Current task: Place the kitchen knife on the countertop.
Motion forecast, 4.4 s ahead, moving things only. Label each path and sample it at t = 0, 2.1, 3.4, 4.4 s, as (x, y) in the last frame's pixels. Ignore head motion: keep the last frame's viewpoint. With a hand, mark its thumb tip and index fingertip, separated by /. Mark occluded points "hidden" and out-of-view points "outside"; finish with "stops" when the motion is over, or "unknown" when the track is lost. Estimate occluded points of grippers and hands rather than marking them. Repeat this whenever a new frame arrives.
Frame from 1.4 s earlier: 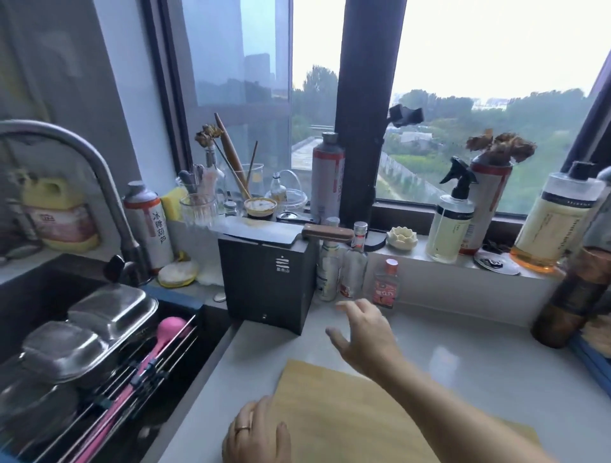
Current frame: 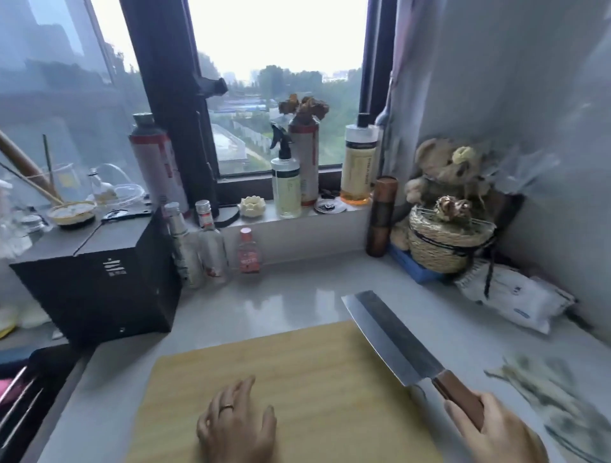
cleaver with wooden handle: (405, 349) (480, 367) hidden hidden
light green cloth: (556, 406) (544, 348) hidden outside
left hand: (272, 407)/(251, 368) (424, 409)/(406, 352) unknown
right hand: (442, 422)/(462, 412) (509, 339)/(519, 319) unknown

